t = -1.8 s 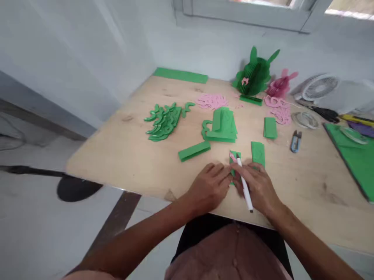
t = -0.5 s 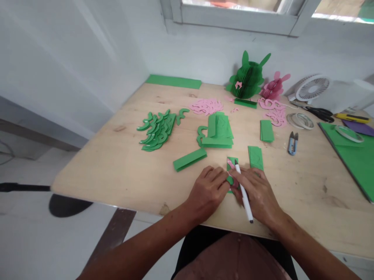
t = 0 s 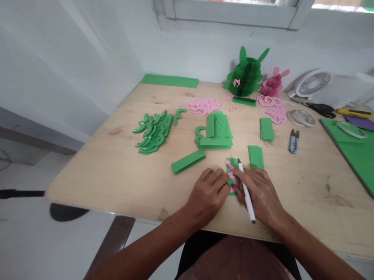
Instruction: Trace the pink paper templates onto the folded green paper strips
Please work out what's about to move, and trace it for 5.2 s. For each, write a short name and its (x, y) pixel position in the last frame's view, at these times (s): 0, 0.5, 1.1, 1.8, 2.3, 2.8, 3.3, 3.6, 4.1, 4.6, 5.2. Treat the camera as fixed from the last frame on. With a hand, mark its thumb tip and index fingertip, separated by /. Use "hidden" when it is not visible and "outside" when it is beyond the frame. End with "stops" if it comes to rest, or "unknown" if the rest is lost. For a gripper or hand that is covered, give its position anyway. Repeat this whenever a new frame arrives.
left hand: (229, 187)/(228, 189) (229, 187)/(227, 190) (228, 187)/(226, 190) (229, 187)/(227, 190) (231, 188)/(232, 185) (230, 188)/(231, 187) (224, 190)/(231, 186) (229, 189)/(234, 183) (234, 188)/(234, 182) (235, 188)/(236, 185) (234, 188)/(235, 187)

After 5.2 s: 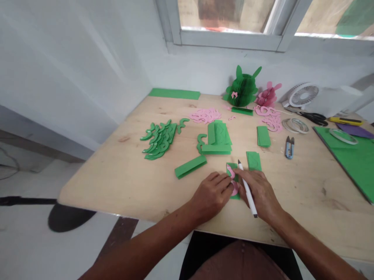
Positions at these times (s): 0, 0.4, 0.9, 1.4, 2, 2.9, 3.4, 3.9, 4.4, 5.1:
white pen: (247, 189) (245, 184) (244, 184) (243, 184) stops
right hand: (239, 182)/(232, 171) (237, 178)/(229, 167) (237, 178)/(229, 167) (237, 178)/(229, 167) (236, 179)/(228, 167) (236, 179)/(228, 166) (236, 179)/(228, 166) (237, 178)/(229, 167) (237, 179)/(227, 165) (233, 181)/(226, 164)

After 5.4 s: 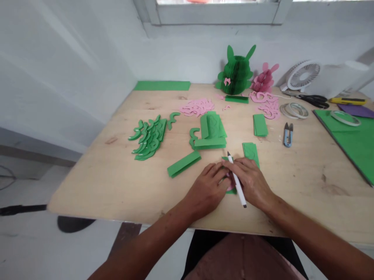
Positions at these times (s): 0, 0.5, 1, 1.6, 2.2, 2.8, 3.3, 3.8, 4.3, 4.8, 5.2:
white pen: (237, 180) (236, 180) (236, 180) (236, 181) (236, 180) (236, 180) (237, 180) (237, 182) (236, 182) (236, 181) (259, 173)
left hand: (229, 186)/(229, 184) (226, 184)/(230, 185) (218, 184)/(222, 185) (225, 182)/(227, 182) (225, 185)/(222, 190) (226, 185)/(223, 190) (226, 186)/(224, 189) (228, 187)/(229, 181) (227, 189)/(229, 177) stops
right hand: (230, 175)/(220, 160) (226, 178)/(221, 162) (231, 175)/(222, 165) (232, 174)/(222, 164) (231, 174)/(221, 162) (231, 174)/(221, 163) (232, 174)/(221, 164) (231, 176)/(221, 161) (231, 175)/(221, 159) (231, 175)/(220, 161) (242, 165)/(234, 154)

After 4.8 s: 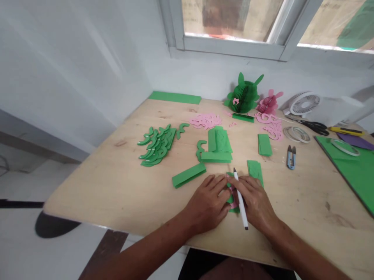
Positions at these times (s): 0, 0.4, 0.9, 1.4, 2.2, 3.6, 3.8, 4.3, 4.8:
white pen: (241, 199) (265, 193) (257, 177) (254, 176) (244, 189) (253, 174) stops
left hand: (230, 205)/(232, 195) (230, 205)/(234, 193) (230, 204)/(235, 189) stops
right hand: (235, 192)/(226, 177) (249, 183)/(240, 171) (237, 173)/(236, 174) (235, 173)/(233, 174) (233, 179)/(222, 172) (236, 172)/(234, 174) stops

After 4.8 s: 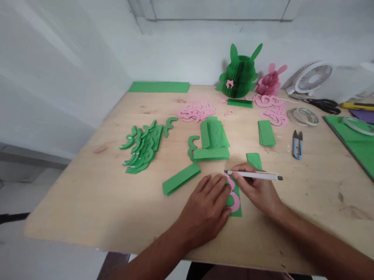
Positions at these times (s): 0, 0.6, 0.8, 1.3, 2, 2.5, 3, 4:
white pen: (254, 175) (255, 177) (255, 177) (256, 178) (257, 179) (258, 180) stops
right hand: (233, 173)/(231, 175) (235, 174)/(233, 177) (235, 174)/(233, 177) (237, 175)/(234, 178) (237, 176)/(235, 178) (238, 176)/(236, 179) stops

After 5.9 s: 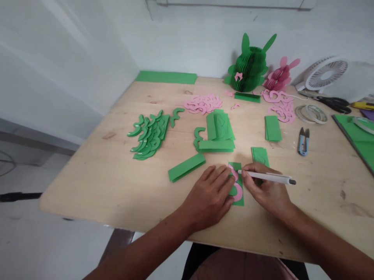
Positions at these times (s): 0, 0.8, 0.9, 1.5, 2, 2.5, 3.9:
white pen: (266, 177) (267, 177) (267, 177) (267, 177) (268, 177) (268, 177) (273, 180)
right hand: (245, 171)/(242, 175) (246, 172)/(244, 176) (245, 173)/(244, 176) (245, 172)/(244, 176) (246, 173)/(245, 178) (246, 173)/(245, 177) (248, 178)/(249, 184)

